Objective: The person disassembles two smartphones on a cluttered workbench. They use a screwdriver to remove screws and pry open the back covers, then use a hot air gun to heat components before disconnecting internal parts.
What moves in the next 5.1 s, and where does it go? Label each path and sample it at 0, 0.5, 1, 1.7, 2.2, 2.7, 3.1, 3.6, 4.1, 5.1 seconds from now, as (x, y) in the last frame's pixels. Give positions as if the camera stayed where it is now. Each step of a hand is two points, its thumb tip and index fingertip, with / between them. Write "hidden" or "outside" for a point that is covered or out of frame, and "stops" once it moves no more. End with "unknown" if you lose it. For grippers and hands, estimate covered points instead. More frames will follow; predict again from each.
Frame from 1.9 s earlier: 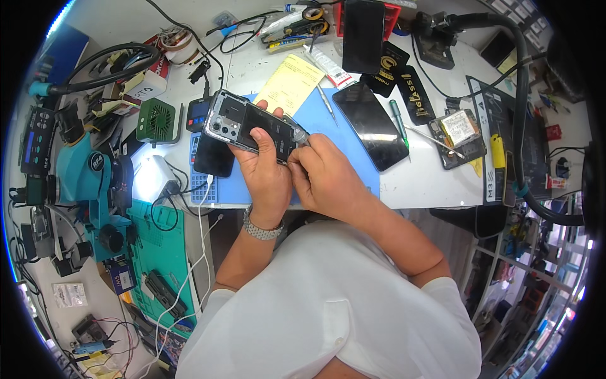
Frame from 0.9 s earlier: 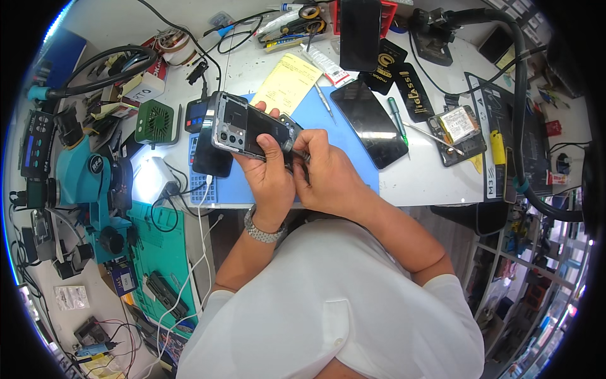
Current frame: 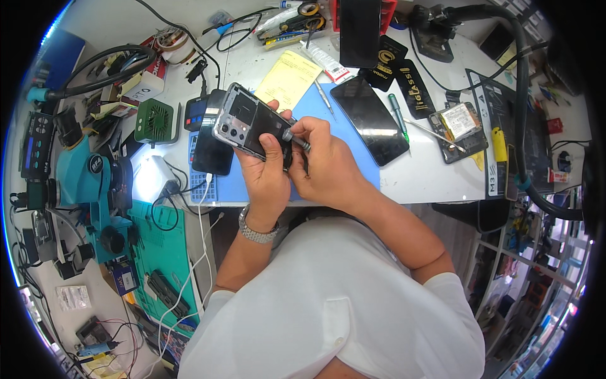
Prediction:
silver smartphone with exposed back and cracked screen: (254, 127) (250, 126) (244, 123) (210, 141) (247, 124) (266, 108) stops
gray precision screwdriver: (298, 141) (304, 144) (305, 135) (280, 166) (332, 117) (353, 117) (350, 118) (348, 121) (342, 123) (330, 127)
left hand: (268, 135)/(255, 108) (256, 126)/(253, 105) (242, 122)/(235, 101) (206, 140)/(195, 120) (256, 122)/(241, 100) (278, 106)/(267, 87) (280, 107)/(265, 87) (279, 107)/(268, 86) stops
right hand: (295, 156)/(300, 127) (307, 154)/(305, 121) (299, 154)/(301, 118) (297, 173)/(277, 146) (327, 127)/(328, 97) (334, 123)/(352, 96) (330, 122)/(347, 99) (324, 125)/(340, 103) (321, 141)/(309, 129) (324, 123)/(335, 102)

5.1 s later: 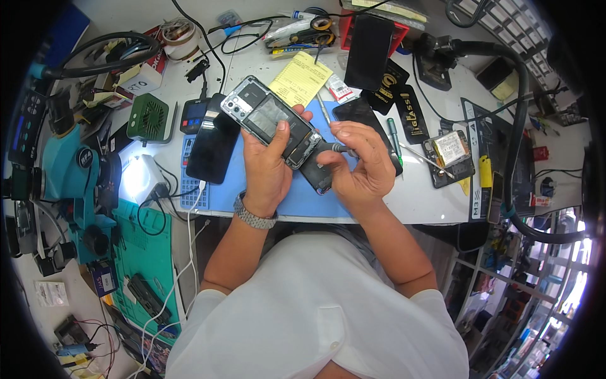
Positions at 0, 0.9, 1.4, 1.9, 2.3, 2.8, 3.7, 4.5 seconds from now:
gray precision screwdriver: (335, 148) (335, 141) (338, 142) (347, 137) (344, 139) (340, 143) (326, 145) (324, 145)
right hand: (328, 143)/(344, 125) (316, 149)/(340, 119) (318, 149)/(343, 117) (327, 143)/(355, 113) (324, 144)/(351, 116) (321, 145)/(341, 124) (329, 146)/(335, 126) (321, 146)/(328, 122)

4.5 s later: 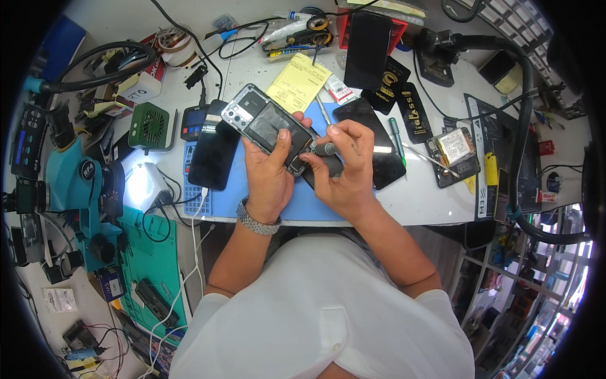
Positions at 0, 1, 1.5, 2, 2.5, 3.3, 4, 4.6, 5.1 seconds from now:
gray precision screwdriver: (324, 149) (346, 135) (336, 144) (330, 149) (330, 151) (324, 155) (316, 153) stops
right hand: (321, 150)/(325, 127) (324, 148)/(357, 106) (316, 157)/(346, 114) (311, 159)/(329, 127) (325, 151)/(326, 136) (317, 159)/(314, 140) (310, 164)/(313, 130) (309, 162)/(315, 133) (308, 168)/(310, 138)

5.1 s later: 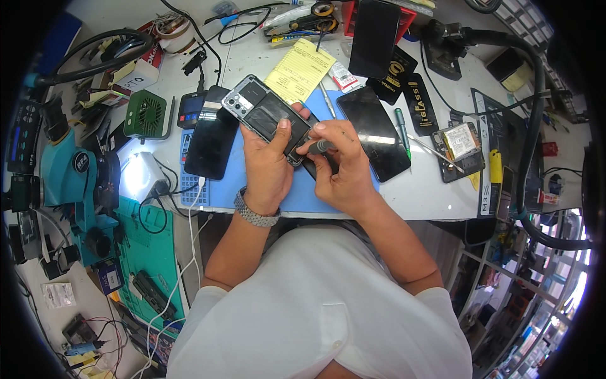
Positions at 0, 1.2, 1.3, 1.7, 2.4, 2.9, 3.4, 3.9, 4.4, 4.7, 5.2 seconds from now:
silver smartphone with exposed back and cracked screen: (268, 118) (264, 119) (260, 118) (259, 119) (265, 118) (265, 119) (249, 122) (246, 123) (270, 119) (280, 116) (287, 124)
gray precision screwdriver: (319, 147) (344, 132) (351, 129) (353, 130) (349, 134) (352, 135) (348, 128) (370, 96) hidden hidden hidden
long metal pry tool: (436, 153) (436, 153) (436, 153) (436, 153) (436, 153) (436, 153) (436, 153) (436, 153) (436, 153) (421, 141) (466, 157)
left hand: (288, 119)/(277, 98) (282, 119)/(265, 98) (279, 119)/(260, 97) (276, 120)/(258, 96) (286, 122)/(265, 98) (286, 122)/(265, 98) (263, 121)/(243, 97) (202, 136)/(239, 95) (274, 119)/(266, 102) (308, 122)/(269, 95) (304, 120)/(282, 98)
right hand: (310, 158)/(313, 127) (325, 147)/(358, 94) (330, 141)/(363, 95) (330, 140)/(356, 93) (325, 138)/(366, 105) (329, 137)/(369, 107) (327, 134)/(350, 101) (358, 129)/(362, 107) (417, 142)/(419, 139) (422, 137)/(422, 136) (438, 121)/(440, 116)

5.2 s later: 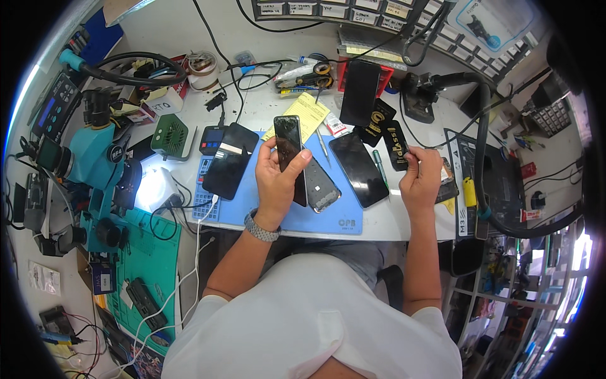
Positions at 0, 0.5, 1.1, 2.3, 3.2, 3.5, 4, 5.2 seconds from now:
long metal pry tool: (417, 163) (388, 183) (390, 191) (355, 214) (378, 188) (385, 198) (389, 203) (397, 201)
left hand: (304, 155)/(288, 138) (311, 148)/(286, 135) (298, 142)/(283, 137) (309, 148)/(283, 135) (306, 149)/(288, 138) (292, 145)/(299, 142) stops
right hand: (410, 155)/(410, 150) (389, 165)/(392, 151) (337, 188)/(344, 180) (334, 189)/(329, 187) (331, 179)/(331, 179) (330, 185)/(336, 180) (331, 188)/(339, 186) (336, 187)/(349, 189)

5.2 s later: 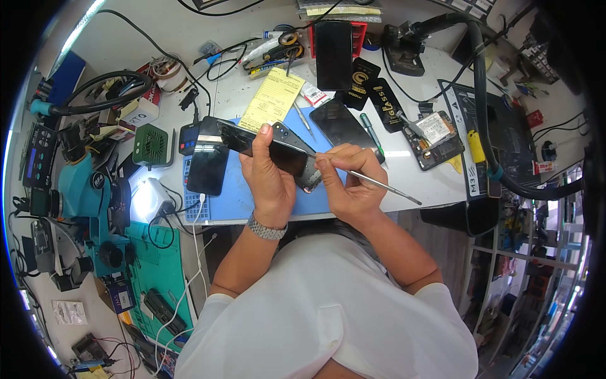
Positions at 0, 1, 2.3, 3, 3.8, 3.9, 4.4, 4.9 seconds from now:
silver smartphone with exposed back and cracked screen: (263, 148) (251, 138) (261, 157) (262, 150) (254, 147) (249, 148) (258, 152) (259, 153)
long metal pry tool: (371, 180) (329, 131) (342, 120) (333, 113) (331, 114) (326, 123) (361, 159) (359, 162)
left hand: (261, 127)/(269, 119) (228, 132)/(239, 105) (271, 163)/(254, 129) (277, 143)/(261, 119) (253, 136)/(248, 112) (239, 136)/(252, 112) (223, 131)/(268, 122) (219, 130)/(271, 126)
right hand: (319, 163)/(333, 164) (312, 149)/(310, 143) (292, 154)/(321, 150) (296, 147)/(316, 137) (318, 133)/(305, 133) (321, 133)/(303, 138) (328, 155)/(334, 152) (320, 162)/(331, 157)

